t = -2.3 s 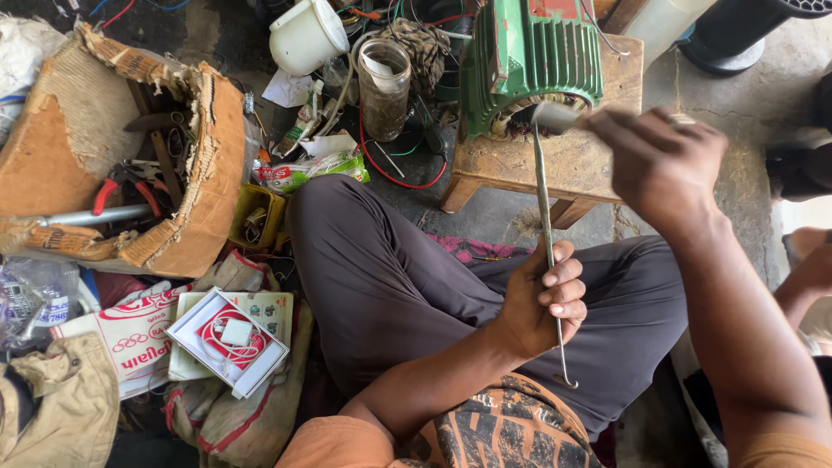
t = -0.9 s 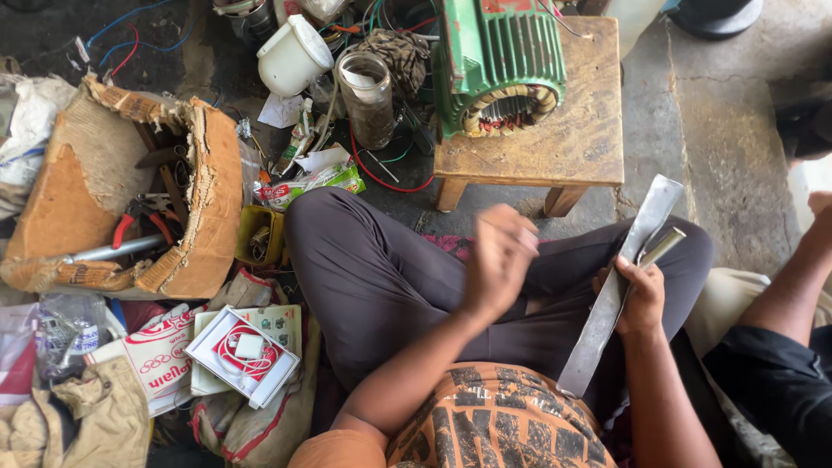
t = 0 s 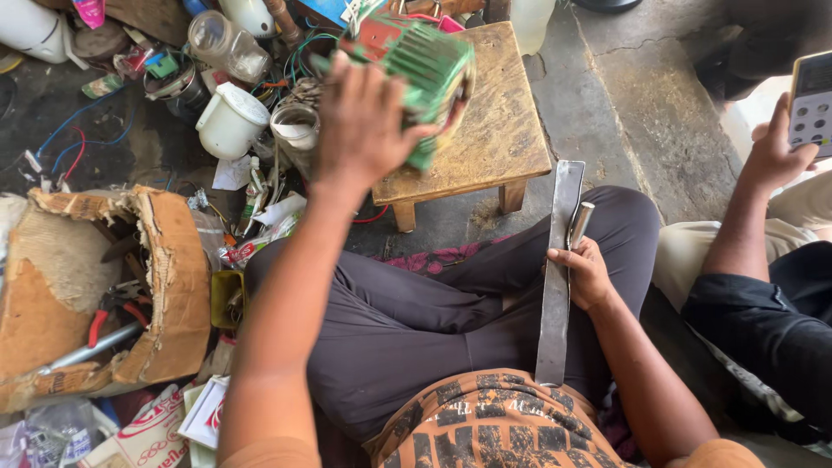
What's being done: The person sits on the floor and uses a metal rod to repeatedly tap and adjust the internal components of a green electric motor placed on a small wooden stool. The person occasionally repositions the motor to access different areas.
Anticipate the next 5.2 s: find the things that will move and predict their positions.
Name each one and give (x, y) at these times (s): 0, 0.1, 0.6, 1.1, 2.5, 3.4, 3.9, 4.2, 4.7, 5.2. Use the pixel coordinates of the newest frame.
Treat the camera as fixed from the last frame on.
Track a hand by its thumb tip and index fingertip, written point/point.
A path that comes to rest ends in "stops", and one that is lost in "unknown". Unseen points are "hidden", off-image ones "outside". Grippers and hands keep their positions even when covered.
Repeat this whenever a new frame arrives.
green electric motor: (413, 81) (415, 82) (416, 76) (413, 78) (374, 76) (394, 70) (395, 65) (397, 77) (416, 85) (444, 69)
long flat metal bar: (559, 273) (557, 273) (553, 274) (552, 276) (564, 241) (532, 194) (519, 215) stops
short steel rod: (578, 227) (577, 226) (574, 225) (573, 225) (594, 197) (549, 118) hidden hidden hidden hidden
left hand: (441, 126)/(394, 78) (476, 105)/(424, 63) (379, 94)/(361, 82) (436, 96)/(377, 10) (348, 86)/(332, 80) (378, 72)/(352, 67) (302, 79)/(278, 31) (297, 86)/(301, 66) (300, 92)/(330, 58) (340, 97)/(366, 63)
right hand: (552, 252)/(554, 254) (551, 252)/(553, 254) (548, 247)/(552, 246) (547, 247)/(552, 247) (561, 215)/(571, 203) (553, 114)/(533, 127) (531, 125)/(525, 127) (519, 24)/(534, 19) (459, 86)/(463, 75) (475, 46)/(484, 13)

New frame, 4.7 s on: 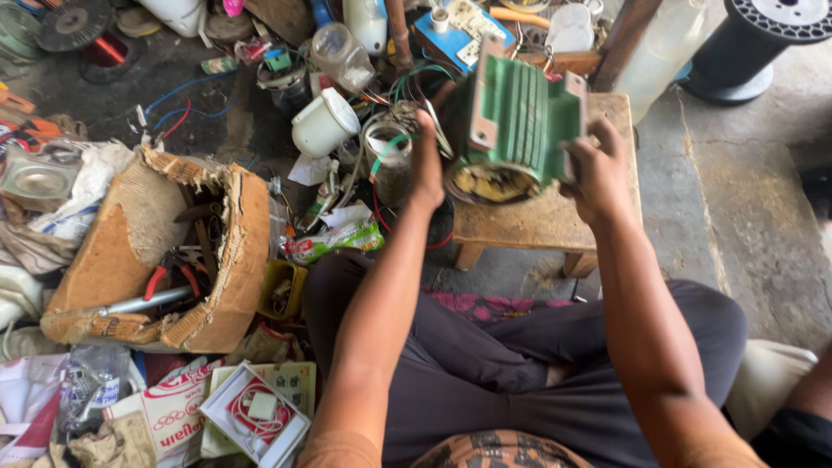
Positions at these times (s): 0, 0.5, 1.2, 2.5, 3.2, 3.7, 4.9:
green electric motor: (514, 127) (545, 118) (573, 119) (577, 128) (557, 122) (566, 120) (556, 148)
long flat metal bar: (586, 287) (586, 287) (586, 287) (594, 270) (645, 197) (695, 198) (548, 296)
short steel rod: hidden hidden hidden hidden (645, 184) (701, 195) (555, 315)
left hand: (419, 116)/(449, 88) (451, 127)/(479, 99) (493, 115)/(506, 85) (536, 155)/(505, 132) (519, 162)/(493, 137) (529, 163)/(504, 128) (550, 347)/(572, 357)
right hand: (571, 144)/(577, 134) (604, 113)/(621, 84) (690, 106)/(663, 116) (587, 182)/(595, 183) (637, 181)/(648, 185) (695, 202)/(688, 187) (545, 313)/(560, 285)

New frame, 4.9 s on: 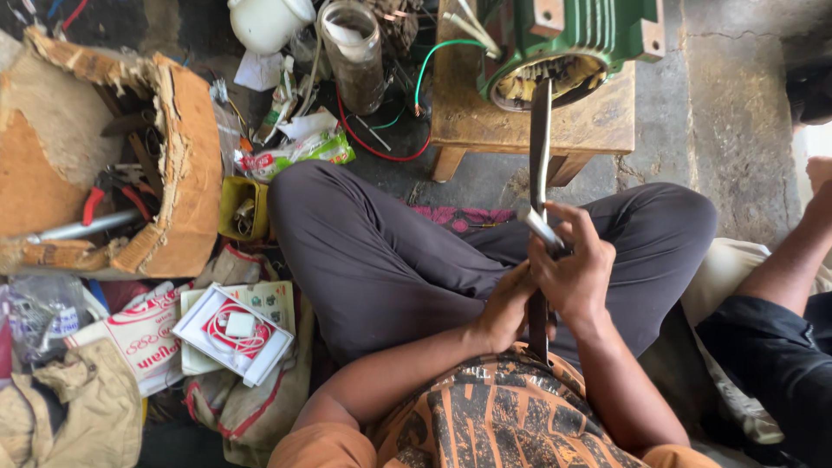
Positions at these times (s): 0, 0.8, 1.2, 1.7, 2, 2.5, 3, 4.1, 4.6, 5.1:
long flat metal bar: (538, 214) (571, 185) (570, 189) (562, 187) (561, 196) (545, 193) (546, 196) (547, 201) (569, 203) (573, 201)
short steel rod: (546, 234) (634, 178) (593, 155) (585, 147) (577, 151) (546, 150) (557, 128) (547, 112) (606, 148) (624, 155)
left hand: (537, 266)/(557, 275) (564, 189)/(579, 218) (573, 202)/(594, 221) (556, 195)/(577, 224) (550, 202)/(571, 229) (533, 200)/(553, 224) (536, 203)/(553, 227) (538, 204)/(550, 231) (568, 223)/(584, 238) (569, 223)/(583, 254)
right hand: (536, 232)/(554, 202) (645, 192)/(646, 168) (616, 164)/(612, 151) (611, 157)/(604, 148) (607, 157)/(590, 152) (592, 173)/(556, 145) (591, 153)/(562, 126) (577, 140)/(565, 112) (633, 167)/(625, 155) (641, 170)/(650, 152)

